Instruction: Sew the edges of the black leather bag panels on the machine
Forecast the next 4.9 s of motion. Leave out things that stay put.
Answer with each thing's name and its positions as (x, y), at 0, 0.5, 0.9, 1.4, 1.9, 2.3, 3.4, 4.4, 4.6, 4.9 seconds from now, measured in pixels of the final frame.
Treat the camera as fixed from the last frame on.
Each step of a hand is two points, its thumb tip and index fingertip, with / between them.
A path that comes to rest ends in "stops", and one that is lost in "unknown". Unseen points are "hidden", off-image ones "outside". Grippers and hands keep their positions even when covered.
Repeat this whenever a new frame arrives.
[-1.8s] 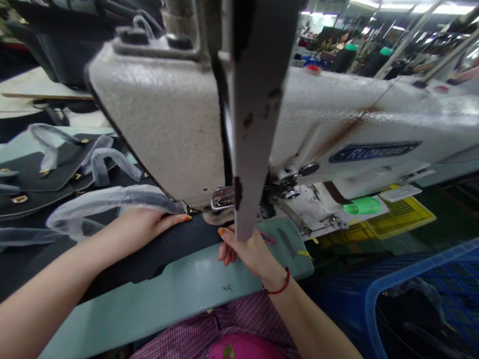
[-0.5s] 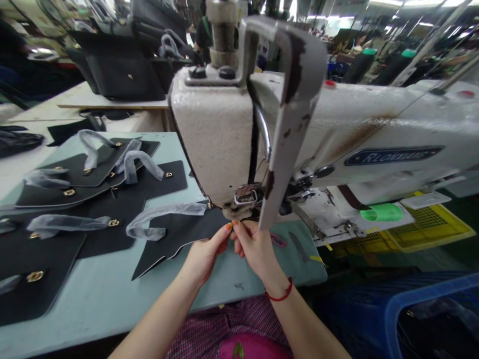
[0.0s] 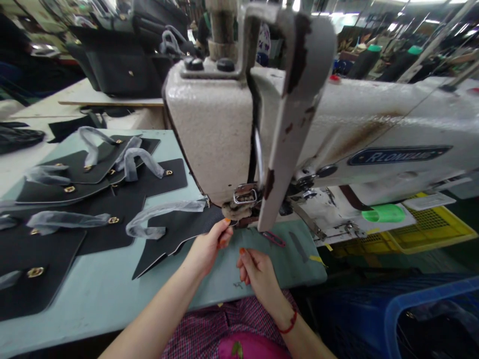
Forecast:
black leather bag panel with plastic-wrapped handle: (180, 230) (177, 228) (177, 247) (167, 269) (189, 276) (211, 296) (232, 307) (231, 290) (230, 286) (229, 274)
left hand: (228, 219)/(225, 238) (227, 214)/(228, 230) (227, 214)/(230, 229) (213, 234)/(219, 233) (223, 196)/(218, 188) (234, 218)/(238, 210) (218, 260)/(222, 240) (222, 251)/(225, 229) (223, 244)/(229, 224) (223, 232)/(230, 219)
right hand: (241, 248)/(238, 268) (239, 253)/(236, 273) (240, 253)/(237, 273) (238, 238)/(224, 236) (221, 226)/(226, 248) (228, 231)/(239, 250) (238, 289)/(234, 289) (236, 264)/(236, 276) (234, 257)/(236, 269) (232, 244)/(237, 258)

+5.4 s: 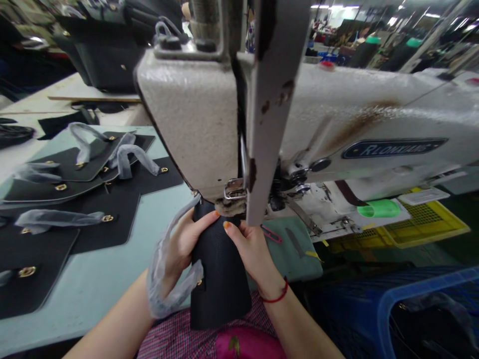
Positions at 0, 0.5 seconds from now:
black leather bag panel with plastic-wrapped handle: (219, 254) (213, 243)
left hand: (219, 212)/(223, 204) (218, 207)/(223, 193)
right hand: (225, 225)/(227, 240) (231, 217)/(234, 237)

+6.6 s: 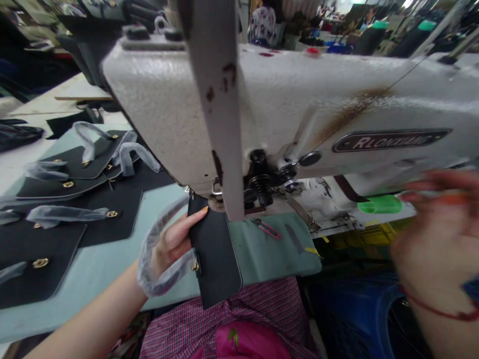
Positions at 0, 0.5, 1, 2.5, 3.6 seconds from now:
black leather bag panel with plastic-wrapped handle: (212, 234) (210, 232) (210, 229) (213, 222) (226, 235)
left hand: (212, 216)/(218, 223) (215, 213)/(218, 214) (215, 213)/(217, 212) (210, 206)/(214, 204) (223, 222)/(219, 216)
right hand: (361, 202)/(332, 194) (220, 219)/(230, 239) (221, 223)/(229, 240) (228, 225)/(237, 242) (244, 211)/(250, 223)

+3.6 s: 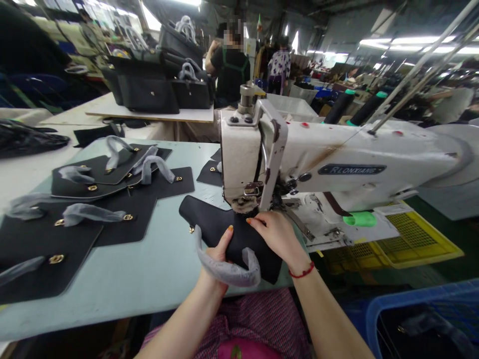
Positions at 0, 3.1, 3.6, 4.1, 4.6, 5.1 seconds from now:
black leather bag panel with plastic-wrapped handle: (234, 239) (221, 232) (221, 230) (222, 234) (221, 232) (219, 224)
right hand: (251, 218)/(255, 230) (241, 246)/(231, 248) (249, 249)/(242, 266) (247, 249)/(245, 271) (245, 246)/(245, 267) (241, 232)/(238, 250)

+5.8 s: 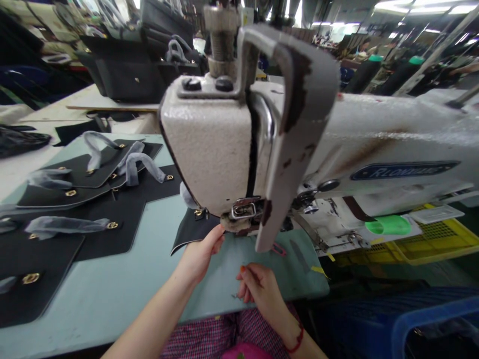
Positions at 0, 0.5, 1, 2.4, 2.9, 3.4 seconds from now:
black leather bag panel with plastic-wrapped handle: (196, 225) (196, 223) hidden (190, 243) (183, 243) (170, 257)
right hand: (241, 265)/(237, 281) (239, 267)/(235, 284) (240, 267)/(235, 284) (223, 234)/(219, 252) (225, 235)/(233, 257) (230, 235)/(238, 253)

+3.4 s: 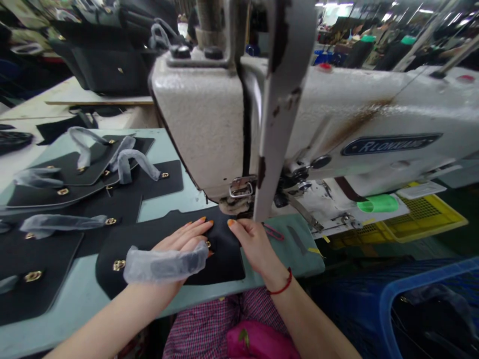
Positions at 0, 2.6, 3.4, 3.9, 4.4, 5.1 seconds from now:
black leather bag panel with plastic-wrapped handle: (172, 244) (173, 237) (162, 231) (156, 232) (162, 239) (190, 249)
left hand: (208, 250)/(208, 240) (203, 201)/(199, 205) (228, 215)/(225, 229) (227, 208)/(225, 225) (227, 209)/(222, 226) (208, 217)/(210, 215)
right hand: (230, 221)/(239, 237) (232, 215)/(228, 234) (236, 218)/(230, 237) (235, 254)/(232, 274) (235, 257)/(234, 279) (228, 226)/(214, 223)

